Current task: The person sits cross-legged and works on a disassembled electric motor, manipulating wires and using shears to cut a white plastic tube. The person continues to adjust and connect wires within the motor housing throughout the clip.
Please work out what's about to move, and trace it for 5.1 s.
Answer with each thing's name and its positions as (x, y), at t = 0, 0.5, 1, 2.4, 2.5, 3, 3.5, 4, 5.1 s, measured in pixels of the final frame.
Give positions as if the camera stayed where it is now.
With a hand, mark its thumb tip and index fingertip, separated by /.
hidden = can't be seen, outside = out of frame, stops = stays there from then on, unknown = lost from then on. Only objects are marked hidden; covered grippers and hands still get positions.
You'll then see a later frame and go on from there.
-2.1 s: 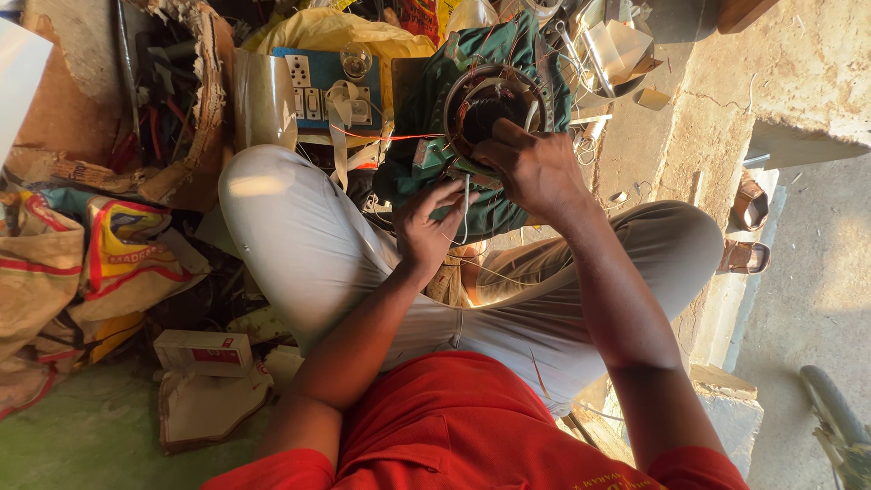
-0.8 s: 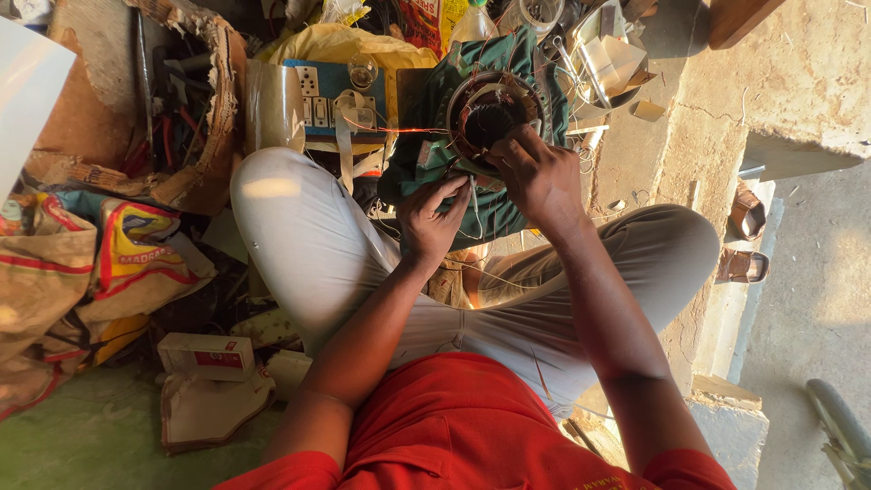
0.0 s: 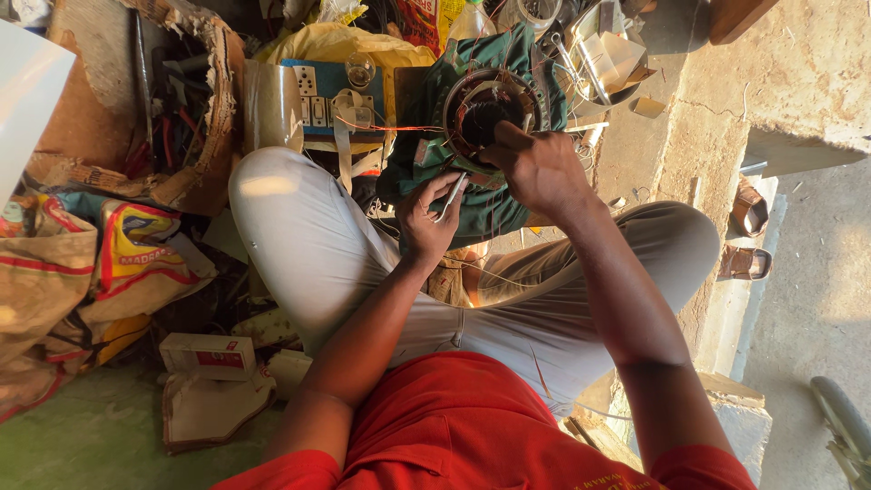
left hand: (463, 186)/(458, 171) (467, 185)/(461, 173) (465, 181)/(457, 174) (449, 211)/(444, 204) (450, 213)/(444, 206) (447, 220)/(441, 208) (447, 202)/(455, 190) (443, 209)/(451, 196) (446, 216)/(456, 204)
right hand: (503, 158)/(484, 153) (490, 159)/(484, 155) (493, 160)/(487, 155) (513, 167)/(490, 154) (505, 159)/(496, 149) (512, 155)/(510, 138) (508, 164)/(506, 158) (511, 156)/(508, 155) (515, 157)/(526, 146)

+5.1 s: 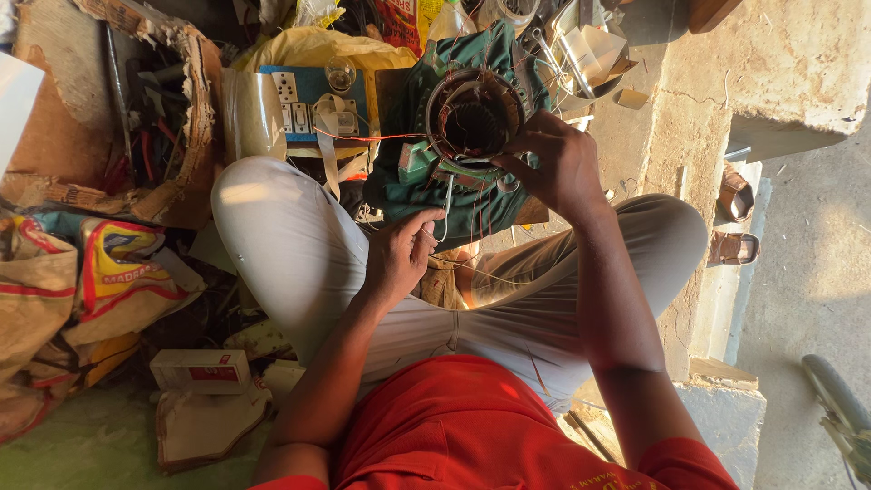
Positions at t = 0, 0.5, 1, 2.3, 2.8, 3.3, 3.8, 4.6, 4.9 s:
left hand: (432, 224)/(441, 212) (432, 223)/(442, 214) (431, 222)/(439, 213) (428, 223)/(436, 207) (451, 200)/(448, 188) (472, 163)/(487, 160) (484, 155)/(477, 159) (446, 207)/(444, 186) (437, 202)/(444, 190)
right hand: (497, 162)/(507, 151) (487, 156)/(491, 146) (501, 167)/(494, 156) (514, 162)/(502, 153) (508, 166)/(504, 157) (520, 178)/(507, 167) (516, 174)/(514, 161) (483, 165)/(488, 158) (487, 171)/(486, 161)

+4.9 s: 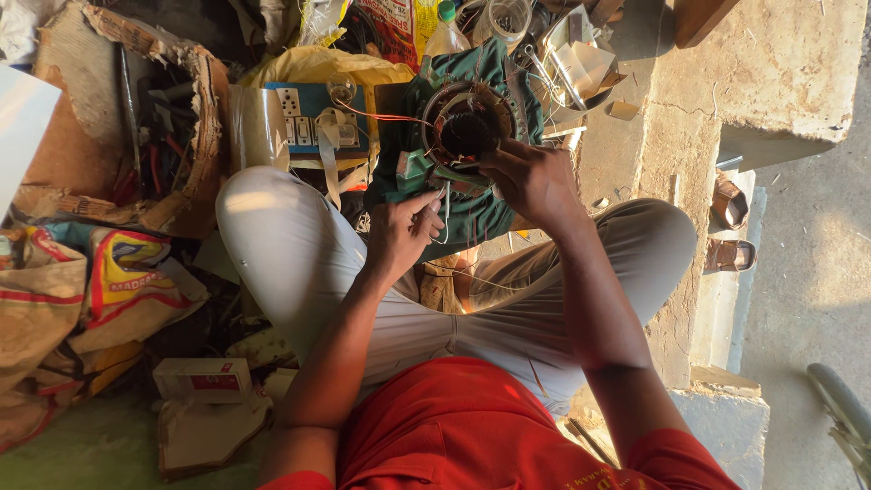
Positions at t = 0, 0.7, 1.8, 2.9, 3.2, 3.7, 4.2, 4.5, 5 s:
left hand: (436, 205)/(442, 193) (435, 211)/(443, 196) (454, 235)/(461, 231) (448, 205)/(437, 192) (449, 225)/(448, 219) (388, 220)/(382, 208) (430, 201)/(429, 194) (426, 220)/(424, 220) (423, 230)/(422, 230)
right hand: (484, 173)/(483, 163) (489, 175)/(480, 158) (499, 181)/(489, 156) (507, 193)/(496, 157) (503, 196)/(481, 166) (482, 239)/(466, 227) (466, 321)/(480, 323) (539, 228)/(580, 192) (505, 200)/(495, 189)

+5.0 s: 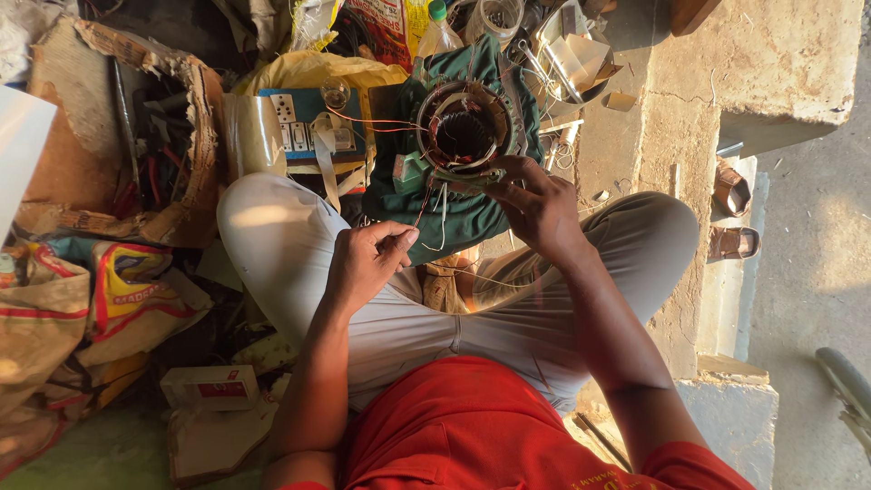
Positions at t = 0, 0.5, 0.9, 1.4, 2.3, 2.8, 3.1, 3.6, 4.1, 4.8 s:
left hand: (416, 233)/(415, 232) (408, 244)/(407, 253) (398, 250)/(403, 256) (427, 249)/(433, 244) (452, 165)/(453, 157) stops
right hand: (498, 198)/(486, 188) (553, 140)/(547, 147) (701, 154)/(733, 160) (442, 214)/(441, 201) (516, 182)/(514, 172) (485, 193)/(489, 190) (497, 148)/(502, 145) (476, 146)/(470, 137) (504, 164)/(501, 158) (504, 190)/(515, 185)

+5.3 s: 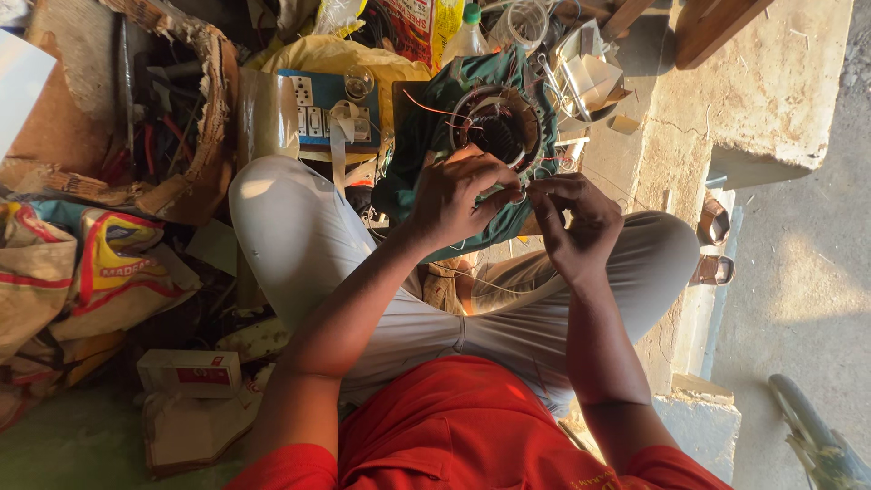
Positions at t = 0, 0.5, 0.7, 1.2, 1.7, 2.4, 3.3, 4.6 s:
left hand: (517, 191)/(508, 185) (519, 199)/(521, 187) (519, 201)/(520, 192) (518, 212)/(515, 202) (512, 204)/(508, 196) (507, 205)/(510, 194) (496, 201)/(495, 193) (424, 242)/(410, 246)
right hand: (537, 194)/(538, 187) (545, 204)/(549, 199) (541, 206)/(546, 201) (534, 211)/(536, 207) (539, 196)/(541, 189) (525, 210)/(515, 198) (543, 236)/(540, 235) (486, 204)/(487, 180)

